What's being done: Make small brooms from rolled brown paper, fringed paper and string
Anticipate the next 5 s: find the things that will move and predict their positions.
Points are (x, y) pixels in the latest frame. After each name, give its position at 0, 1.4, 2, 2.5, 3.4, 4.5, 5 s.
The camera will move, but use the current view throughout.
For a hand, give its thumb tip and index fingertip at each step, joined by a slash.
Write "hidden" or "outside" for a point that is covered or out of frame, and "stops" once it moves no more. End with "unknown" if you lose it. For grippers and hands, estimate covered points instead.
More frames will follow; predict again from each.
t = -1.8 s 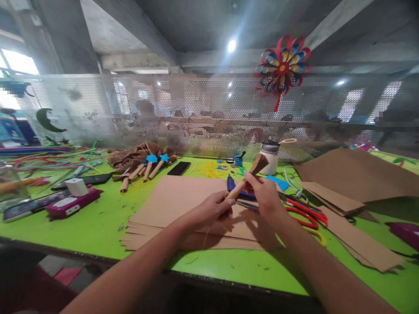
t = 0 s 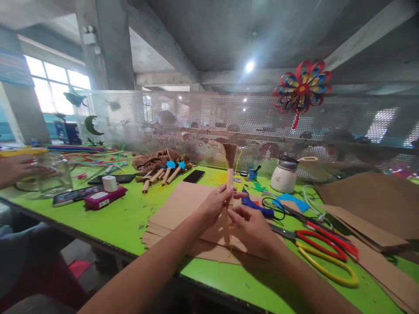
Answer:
brown paper broom with yellow string: (230, 179) (229, 183) (224, 187) (223, 185) (223, 180) (236, 186) (231, 187)
left hand: (236, 187)/(235, 191) (233, 189)/(231, 189) (227, 187)/(227, 188) (231, 189)/(229, 188) (225, 185)/(229, 178) (234, 194)/(240, 186) (234, 191)/(235, 187)
right hand: (230, 211)/(230, 220) (234, 211)/(235, 220) (233, 218)/(230, 213) (232, 222)/(233, 231) (247, 203)/(249, 214) (234, 211)/(235, 220) (231, 226)/(240, 237)

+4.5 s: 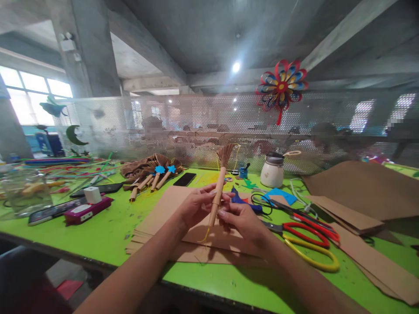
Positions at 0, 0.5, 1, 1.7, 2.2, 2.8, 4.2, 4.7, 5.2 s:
brown paper broom with yellow string: (219, 188) (215, 189) (212, 185) (242, 196) (246, 197) (244, 199) (238, 199) (233, 197) (232, 197)
left hand: (218, 196)/(223, 188) (219, 192)/(220, 188) (215, 192)/(215, 185) (234, 214)/(236, 206) (234, 214)/(237, 207) (227, 216)/(232, 212) (225, 215)/(229, 213) (227, 212)/(230, 210) (225, 212)/(225, 214)
right hand: (217, 214)/(220, 222) (216, 228)/(225, 239) (220, 236)/(230, 242) (238, 188)/(237, 197) (252, 182)/(244, 191) (261, 176)/(257, 186) (263, 174)/(267, 172) (264, 180)/(264, 177) (264, 182)/(261, 177)

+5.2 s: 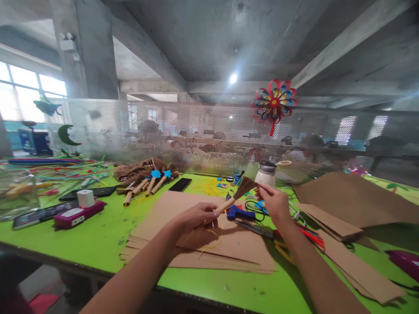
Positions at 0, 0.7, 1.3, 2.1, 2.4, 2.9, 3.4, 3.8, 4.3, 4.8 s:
brown paper broom with yellow string: (228, 203) (223, 207) (222, 209) (221, 207) (223, 207) (224, 209) (220, 206) (220, 207) (213, 211) (224, 206)
left hand: (221, 217)/(221, 219) (215, 216)/(222, 219) (213, 218)/(219, 220) (210, 215)/(218, 220) (209, 216)/(219, 222) (208, 224)/(217, 226) (207, 219)/(217, 223) (208, 216)/(217, 223) (219, 193)/(221, 189) (238, 198)/(241, 192)
right hand: (258, 189)/(255, 184) (258, 186)/(257, 186) (256, 189)/(254, 187) (263, 185)/(257, 180) (251, 192)/(251, 175) (246, 194)/(248, 183) (245, 193)/(255, 173) (246, 190)/(245, 182) (237, 194)/(236, 197) (239, 193)/(235, 199)

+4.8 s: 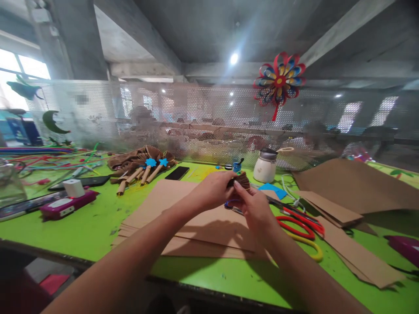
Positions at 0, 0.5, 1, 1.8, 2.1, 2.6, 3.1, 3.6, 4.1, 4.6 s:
brown paper broom with yellow string: (219, 195) (189, 210) (187, 212) (183, 215) (183, 215) (179, 213) stops
blue hot glue gun: (234, 202) (234, 202) (228, 194) (237, 194) stops
left hand: (235, 187)/(238, 181) (219, 206)/(219, 209) (220, 204)/(217, 211) (215, 208)/(212, 214) (214, 213)/(210, 217) stops
right hand: (236, 182)/(231, 188) (243, 189)/(241, 193) (237, 202)/(233, 196) (247, 194)/(252, 206) (248, 199)/(253, 211) (248, 202)/(254, 214) (248, 203)/(256, 215) stops

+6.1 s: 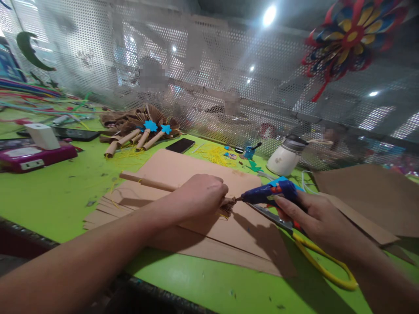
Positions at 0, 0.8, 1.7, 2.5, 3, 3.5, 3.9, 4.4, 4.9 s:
brown paper broom with yellow string: (178, 190) (178, 190) (178, 190) (178, 189) (178, 191) (175, 189) (183, 192) (186, 195) (188, 195)
blue hot glue gun: (273, 193) (272, 193) (272, 193) (279, 189) (268, 180) (246, 182) (252, 178) stops
left hand: (229, 202)/(217, 203) (225, 200)/(216, 203) (225, 200)/(216, 203) (223, 199)/(216, 202) (229, 202)/(217, 202) (227, 193)/(218, 193) (230, 199)/(223, 200) (227, 202)/(224, 202) (233, 208)/(239, 192)
right hand: (277, 201)/(276, 209) (276, 201)/(277, 213) (277, 201)/(278, 211) (285, 196)/(290, 216) (262, 184)/(265, 180) (248, 190)/(241, 177) (242, 214)/(233, 199) (243, 214)/(238, 205) (244, 210)/(240, 206)

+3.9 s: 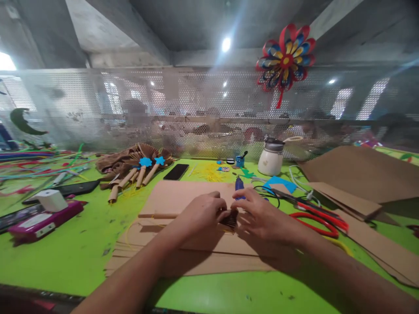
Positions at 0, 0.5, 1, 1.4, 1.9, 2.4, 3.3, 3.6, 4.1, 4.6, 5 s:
brown paper broom with yellow string: (189, 217) (191, 219) (193, 219) (196, 226) (196, 220) (197, 219) (197, 222) (196, 221) (195, 220) stops
left hand: (230, 213)/(225, 215) (228, 216)/(227, 217) (234, 220)/(236, 204) (238, 224)/(240, 190) (235, 221)/(241, 200) (234, 220)/(235, 216) (231, 211)/(237, 209) (231, 209)/(239, 209) (228, 207)/(237, 206) (227, 207)/(235, 205) (229, 209)/(233, 207)
right hand: (243, 223)/(232, 212) (244, 223)/(238, 216) (244, 219)/(240, 216) (239, 208)/(237, 214) (239, 207)/(242, 215) (242, 214)/(240, 214) (248, 213)/(243, 215) (246, 213)/(243, 217) (245, 218)/(235, 202) (241, 221)/(233, 210) (243, 217)/(234, 212)

